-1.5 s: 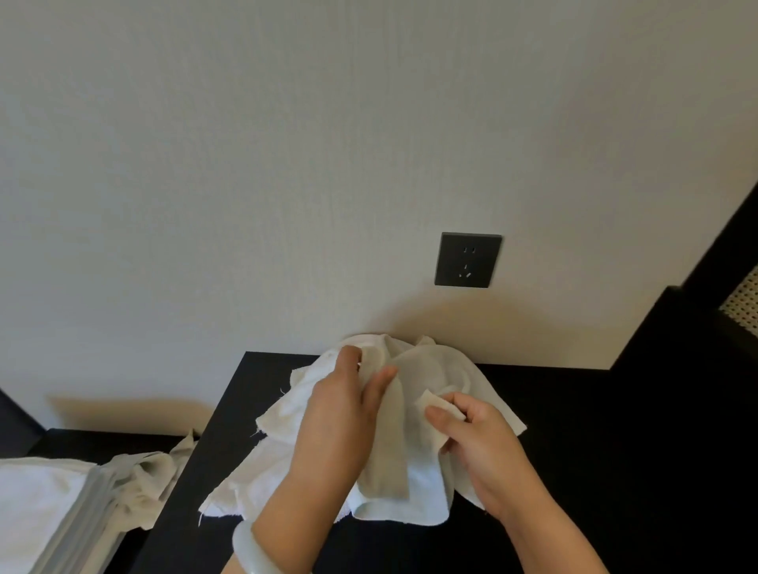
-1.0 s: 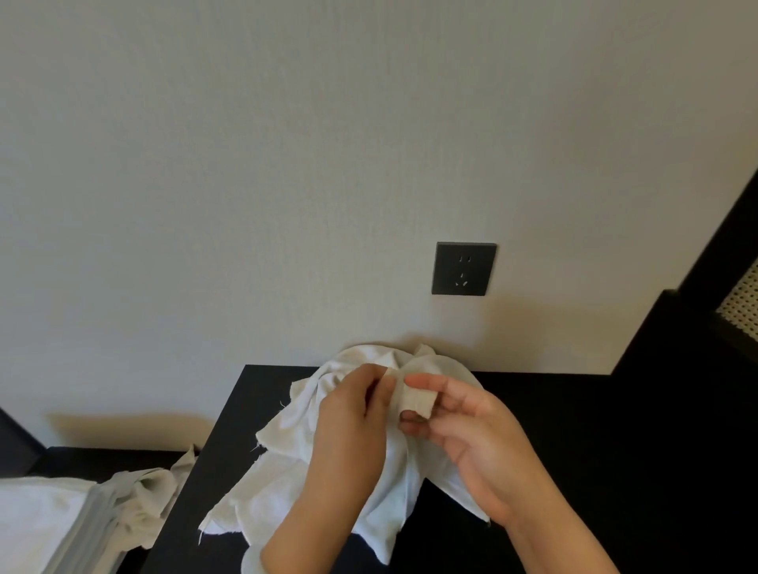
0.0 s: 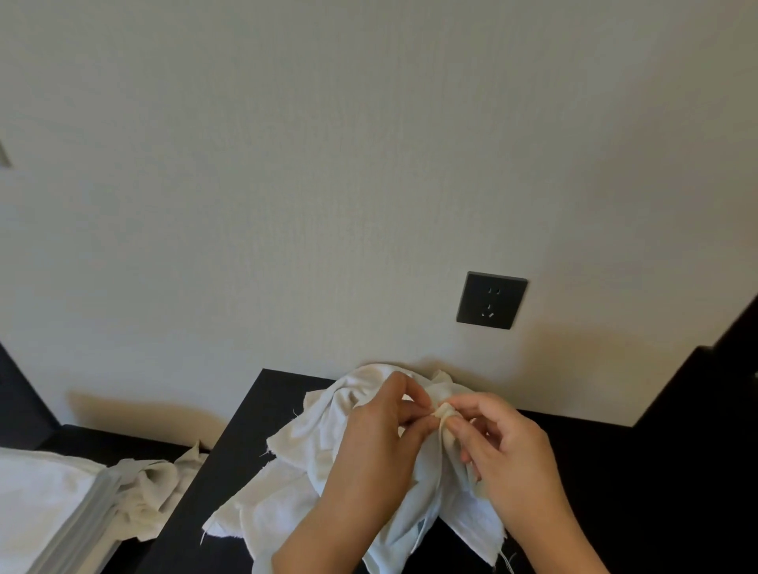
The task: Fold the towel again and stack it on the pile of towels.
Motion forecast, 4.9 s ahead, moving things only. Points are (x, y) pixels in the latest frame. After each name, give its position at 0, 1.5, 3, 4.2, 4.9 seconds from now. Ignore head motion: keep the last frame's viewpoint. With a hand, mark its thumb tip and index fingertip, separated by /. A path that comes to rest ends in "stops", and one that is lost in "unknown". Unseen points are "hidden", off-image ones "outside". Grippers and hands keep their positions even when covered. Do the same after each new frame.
white towel: (424, 479) (474, 365) (436, 550) outside outside
left hand: (435, 412)/(429, 406) (321, 211)/(330, 209) (241, 573)/(255, 567) outside outside
right hand: (444, 419)/(436, 412) (741, 291)/(748, 267) outside outside outside

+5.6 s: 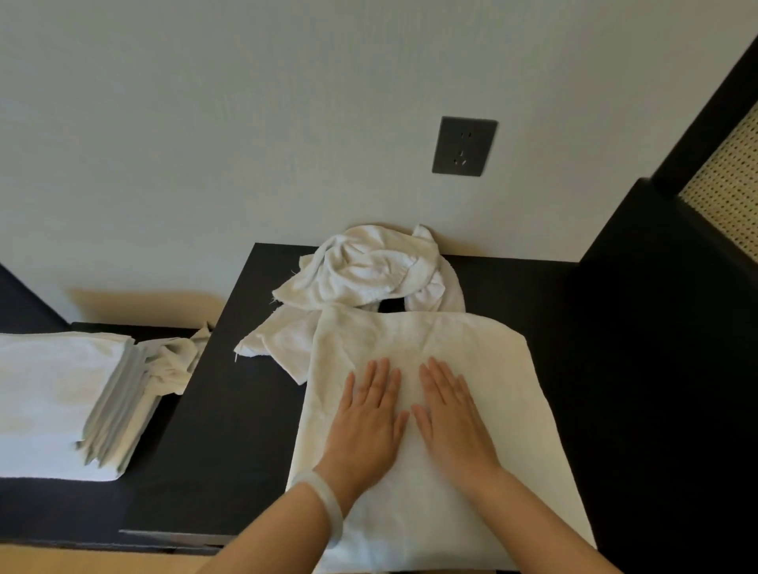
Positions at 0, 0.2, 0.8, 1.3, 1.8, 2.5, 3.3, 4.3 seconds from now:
white towel: (417, 436) (417, 420) (429, 405) (426, 403) (422, 398) (423, 397) (422, 403) (419, 424)
left hand: (402, 408)/(390, 383) (375, 378)/(369, 346) (370, 341)/(357, 314) (403, 356)/(398, 330) (404, 354)/(397, 329) (408, 354)/(401, 332) (376, 347)/(367, 318) (371, 444)/(356, 407)
right hand: (418, 407)/(425, 360) (445, 372)/(454, 337) (482, 337)/(490, 313) (497, 340)/(513, 336) (530, 322)/(543, 304) (437, 335)/(449, 307) (453, 337)/(466, 308) (452, 431)/(465, 383)

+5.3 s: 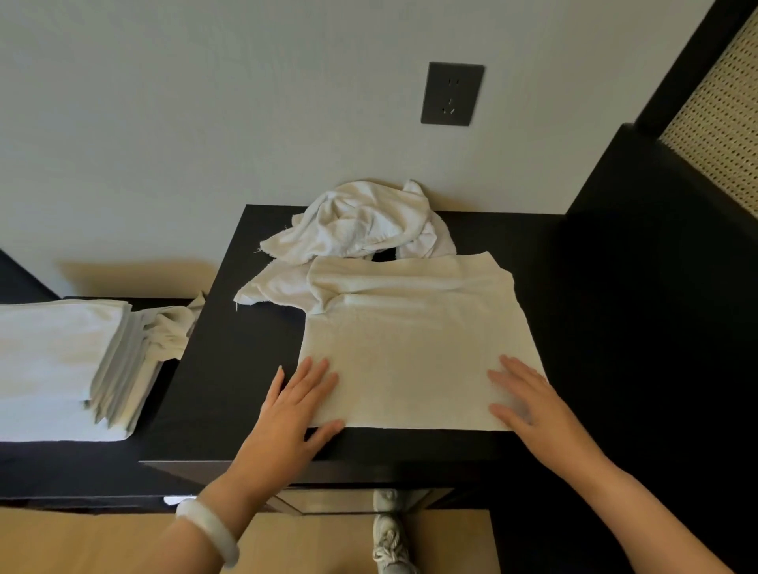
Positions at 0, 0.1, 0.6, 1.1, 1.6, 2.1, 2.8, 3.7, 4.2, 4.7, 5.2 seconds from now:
white towel: (417, 343) (418, 343) (415, 339) (416, 361) (419, 348) (416, 330) (405, 331) stops
left hand: (342, 421)/(341, 369) (349, 437)/(350, 387) (335, 414)/(330, 405) (324, 352)/(322, 361) (324, 304)/(327, 315) (310, 268)/(316, 280) (447, 304)/(459, 286) (453, 329)/(444, 307) (433, 333)/(429, 308) (370, 317)/(360, 289) (365, 324)/(355, 295)
right hand: (491, 403)/(487, 364) (483, 430)/(475, 394) (484, 414)/(477, 407) (515, 382)/(501, 371) (505, 314)/(500, 319) (496, 280)/(491, 280) (517, 307)/(538, 301) (476, 322)/(486, 305) (461, 300)/(474, 274) (424, 303)/(435, 272) (422, 305)/(435, 272)

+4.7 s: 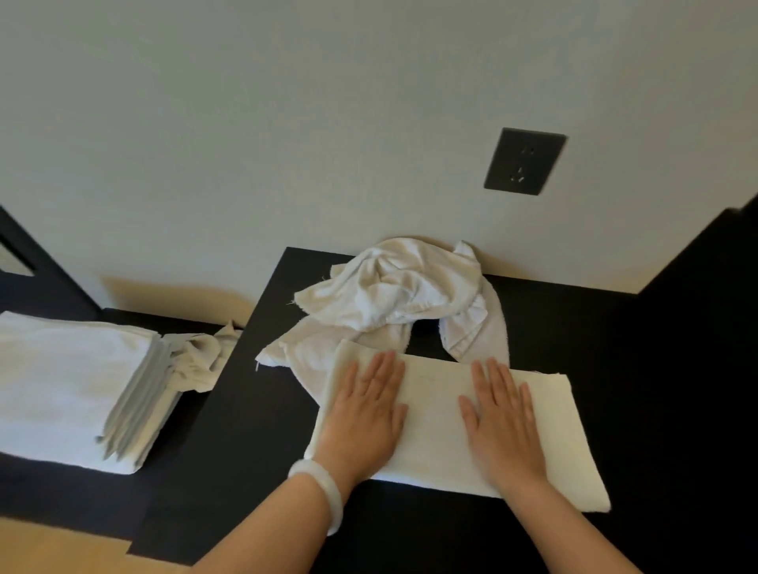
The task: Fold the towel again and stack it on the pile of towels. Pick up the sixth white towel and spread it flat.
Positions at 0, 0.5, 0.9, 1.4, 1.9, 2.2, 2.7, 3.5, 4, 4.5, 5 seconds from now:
left hand: (403, 403)/(394, 364) (396, 413)/(388, 372) (318, 422)/(314, 423) (328, 434)/(323, 447) (381, 455)/(378, 416) (414, 442)/(409, 398) (410, 413)/(407, 372) (406, 397)/(402, 357) (347, 404)/(305, 368) (363, 440)/(329, 422) (340, 405)/(350, 406)
right hand: (467, 396)/(482, 357) (464, 395)/(483, 357) (465, 396)/(480, 359) (428, 421)/(437, 373) (421, 421)/(434, 375) (438, 421)/(441, 379) (445, 410)/(456, 366) (469, 397)/(476, 357) (552, 410)/(584, 387) (540, 392)/(568, 398) (543, 404)/(557, 386)

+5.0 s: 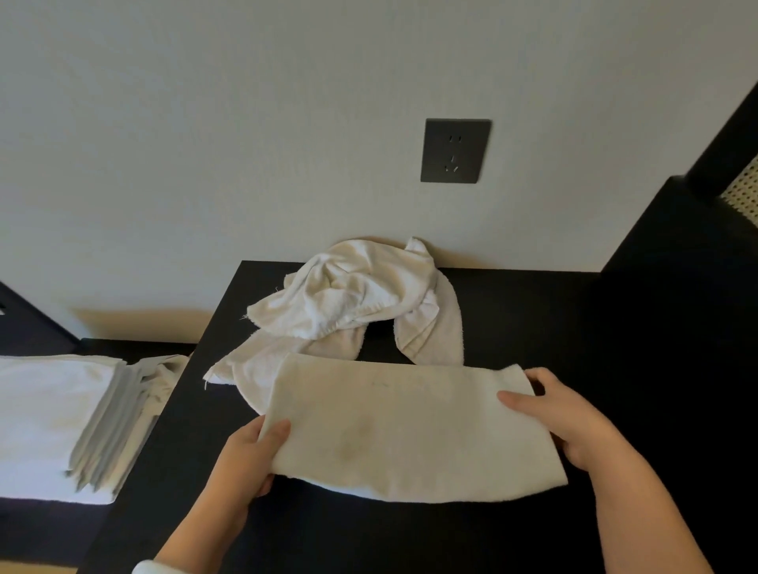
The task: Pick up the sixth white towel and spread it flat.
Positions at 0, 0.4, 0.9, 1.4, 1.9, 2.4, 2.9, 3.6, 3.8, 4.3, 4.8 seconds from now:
white towel: (405, 428) (354, 409) (66, 446) (12, 431) (60, 411) (54, 414) (51, 425) (43, 406) (43, 406) (43, 406) hidden
left hand: (284, 418)/(297, 418) (222, 409)/(234, 402) outside outside outside outside outside outside/(25, 382) (52, 385)/(82, 369) (262, 400)/(278, 361) (315, 336)/(331, 290)
right hand: (495, 397)/(513, 376) (420, 344)/(447, 297) (59, 379)/(59, 355) (30, 387)/(29, 372) (87, 389)/(92, 392) (76, 394)/(93, 392) (29, 430)/(55, 391) (29, 399)/(64, 373) (82, 381)/(115, 355) (285, 398)/(303, 362) (374, 355)/(405, 308)

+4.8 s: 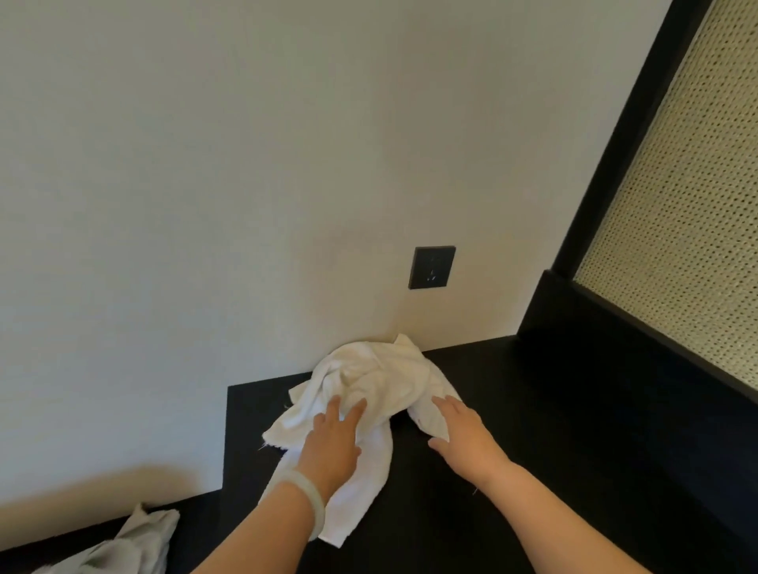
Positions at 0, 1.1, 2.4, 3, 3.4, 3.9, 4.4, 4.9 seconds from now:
white towel: (361, 385) (424, 340) (440, 270) (422, 395) (432, 396) (437, 392) (452, 356) (464, 389)
left hand: (359, 440)/(364, 392) (462, 285)/(438, 266) (404, 75)/(390, 97) (378, 393)/(369, 395) (394, 372)/(391, 387) (413, 345)/(414, 365) (448, 293)/(436, 307) (472, 374)/(480, 372)
right hand: (429, 438)/(436, 390) (477, 265)/(476, 264) (546, 234)/(539, 234) (506, 384)/(495, 367) (520, 391)/(522, 390) (514, 370)/(511, 374) (503, 279)/(509, 290) (493, 367)/(486, 353)

